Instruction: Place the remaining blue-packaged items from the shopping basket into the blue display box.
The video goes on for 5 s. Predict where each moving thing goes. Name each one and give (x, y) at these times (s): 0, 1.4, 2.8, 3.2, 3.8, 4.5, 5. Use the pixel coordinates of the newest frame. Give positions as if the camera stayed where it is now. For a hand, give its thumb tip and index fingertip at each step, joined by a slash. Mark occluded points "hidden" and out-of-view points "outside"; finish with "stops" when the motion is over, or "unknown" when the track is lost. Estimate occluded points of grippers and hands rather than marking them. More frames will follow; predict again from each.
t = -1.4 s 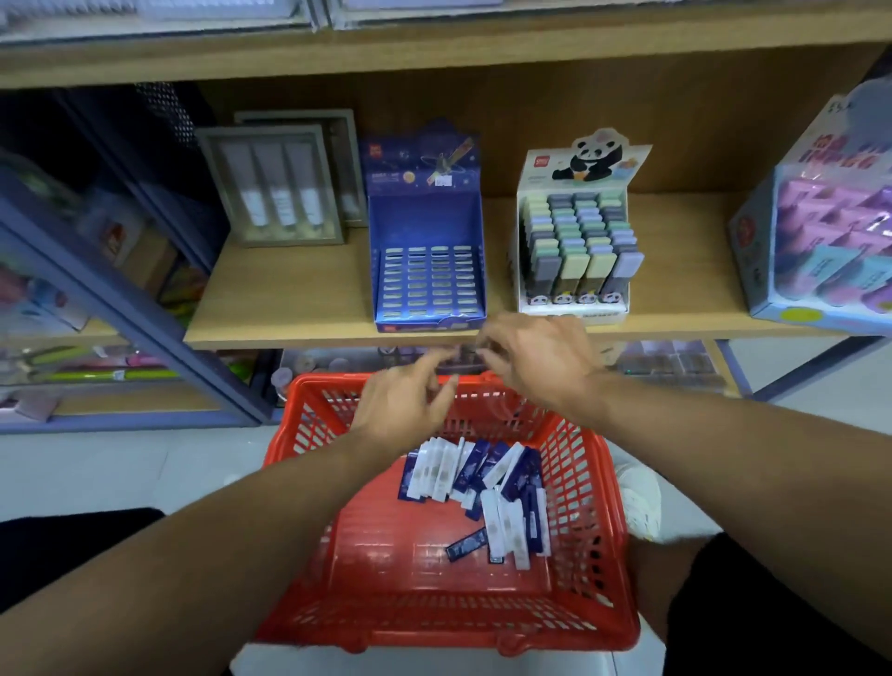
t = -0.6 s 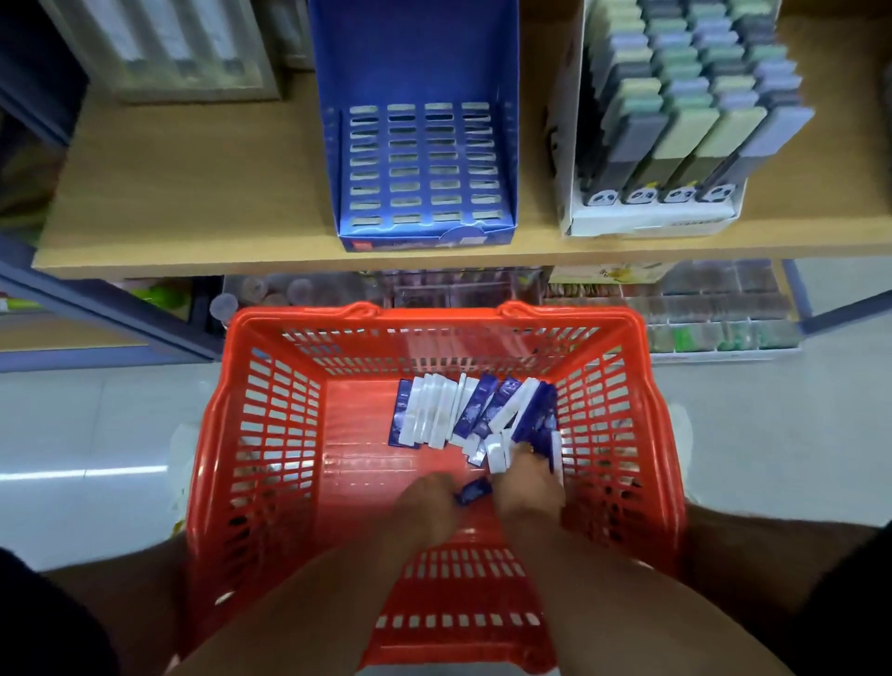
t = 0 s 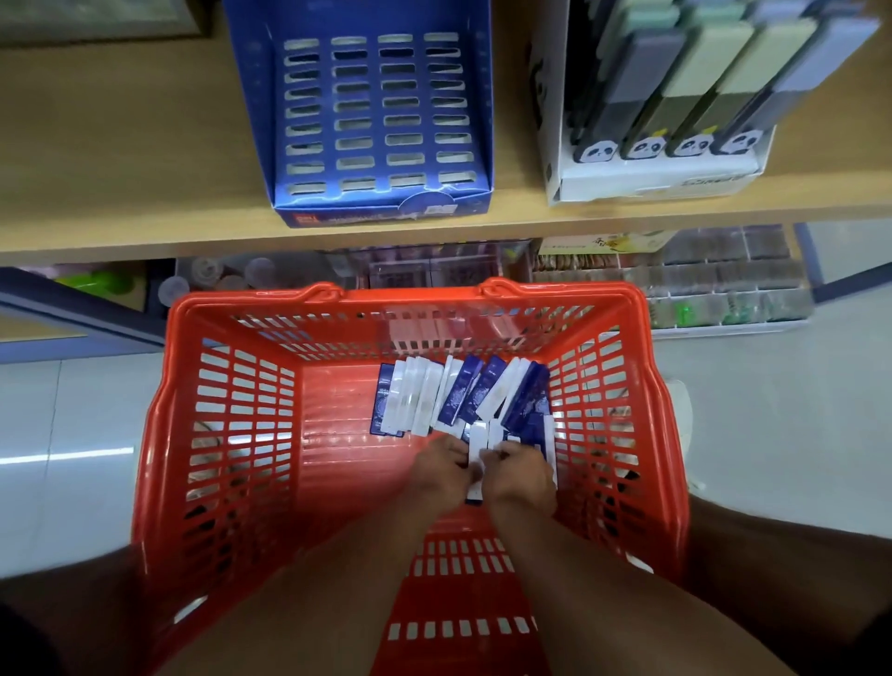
slim white refill case: (495, 440) (575, 292) (350, 31) (337, 23) (326, 30) (330, 28) (326, 34)
slim white refill case: (477, 457) (370, 321) (331, 181) (307, 193) (317, 207) (324, 202) (319, 190)
left hand: (477, 472)/(467, 462) (368, 307)/(342, 308) (339, 174)/(318, 192) (300, 166)/(300, 180) (310, 187)/(312, 197) (314, 187)/(324, 192) (315, 174)/(318, 181)
right hand: (486, 451)/(489, 454) (540, 287)/(563, 296) (358, 1)/outside outside outside outside outside

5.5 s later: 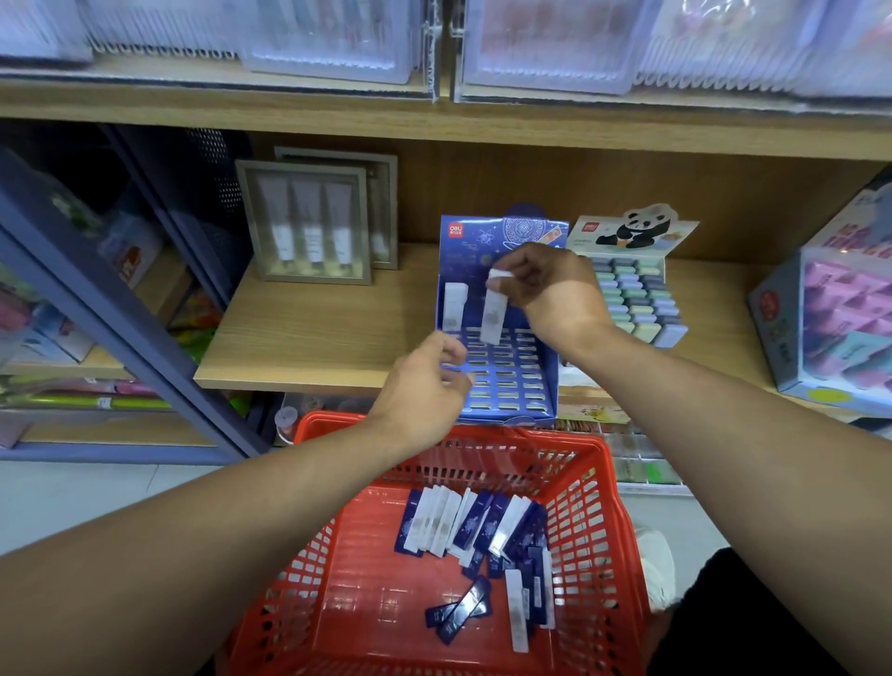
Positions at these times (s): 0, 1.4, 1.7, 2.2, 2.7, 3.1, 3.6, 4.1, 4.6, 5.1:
left hand: (473, 371)/(470, 356) (468, 457)/(488, 381) (466, 457)/(488, 382) (468, 458)/(488, 381) (467, 456)/(487, 379) (471, 450)/(489, 374) (493, 430)/(486, 420) (423, 577)/(416, 554) (437, 539)/(436, 520) (440, 535)/(436, 529)
right hand: (489, 285)/(494, 275) (496, 278)/(490, 280) (501, 281)/(484, 285) (499, 279)/(485, 285) (494, 288)/(489, 298) (515, 314)/(485, 263) (509, 321)/(496, 315) (541, 531)/(537, 530) (526, 577)/(518, 557) (527, 574)/(524, 551)

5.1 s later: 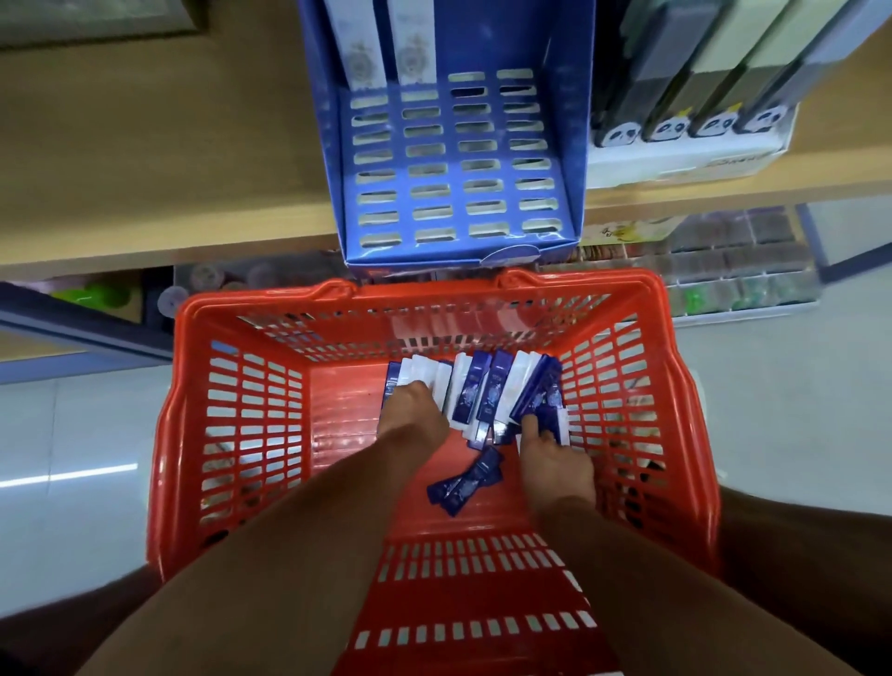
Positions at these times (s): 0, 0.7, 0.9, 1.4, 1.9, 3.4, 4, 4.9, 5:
slim white refill case: hidden (519, 487) (482, 464) (719, 277) outside outside (346, 21) (353, 25) (353, 25)
slim white refill case: hidden (431, 438) (415, 384) (338, 130) (347, 132) (382, 204) (378, 208) (459, 7) (447, 30)
left hand: (425, 412)/(421, 404) (424, 472)/(410, 455) (402, 460)/(400, 432) (346, 195)/(329, 150) (334, 116)/(319, 150) (369, 193)/(376, 212) (354, 189)/(360, 214) (416, 254)/(355, 111) (425, 290)/(364, 123)
right hand: (533, 441)/(529, 415) (515, 478)/(513, 458) (498, 475)/(506, 453) (563, 203)/(534, 186) outside outside outside outside outside

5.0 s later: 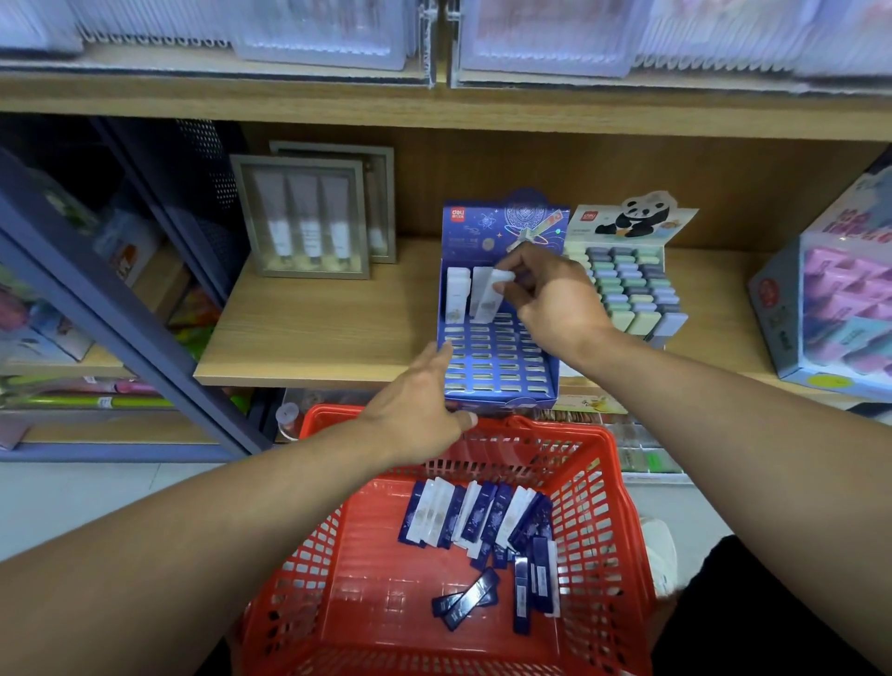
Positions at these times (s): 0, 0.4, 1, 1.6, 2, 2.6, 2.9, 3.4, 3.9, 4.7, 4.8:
left hand: (474, 414)/(453, 336) (467, 417)/(450, 342) (468, 424)/(449, 347) (471, 431)/(449, 353) (470, 438)/(451, 364) (470, 439)/(452, 363) (442, 397)/(426, 395) (403, 528)/(388, 519) (432, 525)/(423, 508) (439, 551)/(438, 517) (451, 544)/(451, 506)
right hand: (503, 282)/(501, 275) (491, 285)/(491, 277) (500, 271)/(491, 269) (509, 272)/(491, 269) (505, 281)/(492, 282) (495, 320)/(470, 275) (469, 309)/(448, 308) (501, 533)/(487, 529) (470, 534)/(461, 508) (443, 493)/(455, 488) (446, 481)/(458, 476)

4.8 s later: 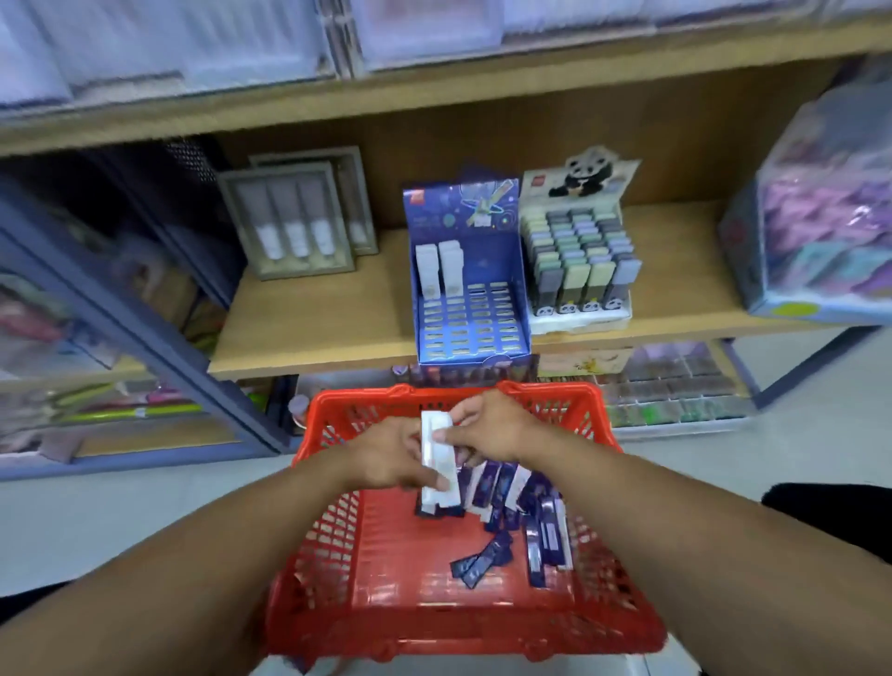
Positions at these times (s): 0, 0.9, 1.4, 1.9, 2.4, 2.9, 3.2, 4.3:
slim white refill case: (442, 454) (440, 277) (426, 284) (427, 279) (424, 280) (426, 281) (425, 281) hidden
slim white refill case: (429, 467) (410, 317) (398, 323) (402, 329) (404, 329) (405, 330) (405, 329) (430, 281)
left hand: (442, 493)/(442, 462) (414, 322)/(415, 311) (403, 326)/(402, 324) (409, 331)/(404, 322) (411, 332)/(405, 324) (413, 333)/(406, 324) (413, 334)/(406, 324) (434, 305)/(422, 301)
right hand: (434, 439)/(446, 436) (452, 264)/(441, 255) (429, 267)/(418, 260) (441, 251)/(434, 252) (436, 248)/(423, 253) (439, 252)/(426, 254) (429, 258)/(423, 258) (426, 274)/(427, 262)

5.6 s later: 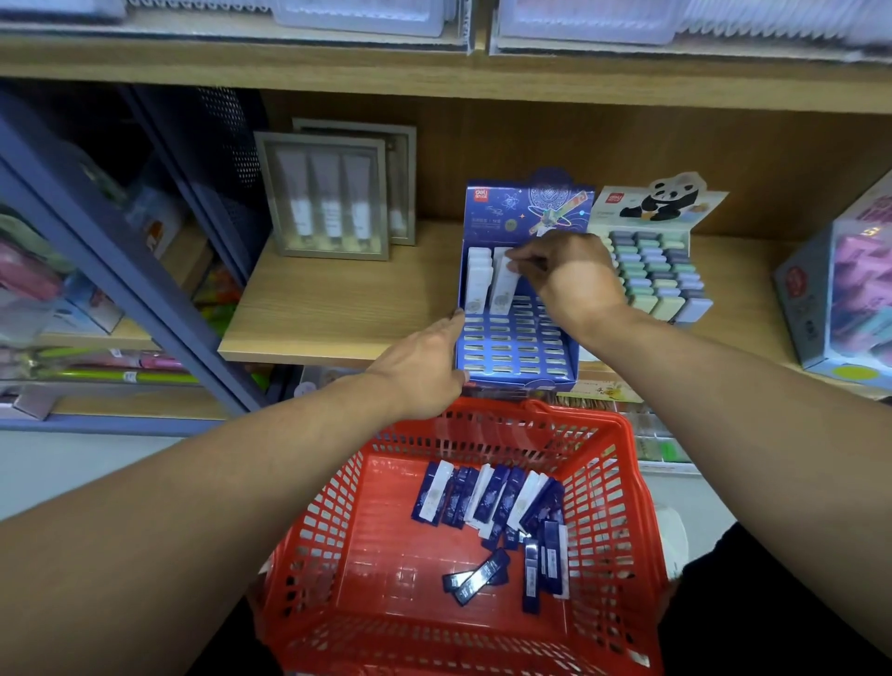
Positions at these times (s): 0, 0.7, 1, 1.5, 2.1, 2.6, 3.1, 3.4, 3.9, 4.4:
left hand: (464, 369)/(460, 302) (472, 384)/(470, 302) (475, 389)/(471, 302) (476, 394)/(466, 303) (478, 387)/(467, 298) (479, 390)/(465, 300) (417, 518)/(389, 514) (434, 509)/(425, 499) (436, 507)/(428, 488) (433, 529)/(434, 507)
right hand: (517, 258)/(509, 251) (518, 263)/(505, 258) (521, 263)/(510, 257) (514, 272)/(503, 267) (539, 305)/(513, 235) (540, 306)/(519, 235) (496, 484)/(489, 484) (497, 505)/(495, 505) (472, 489)/(482, 495) (470, 507)/(485, 508)

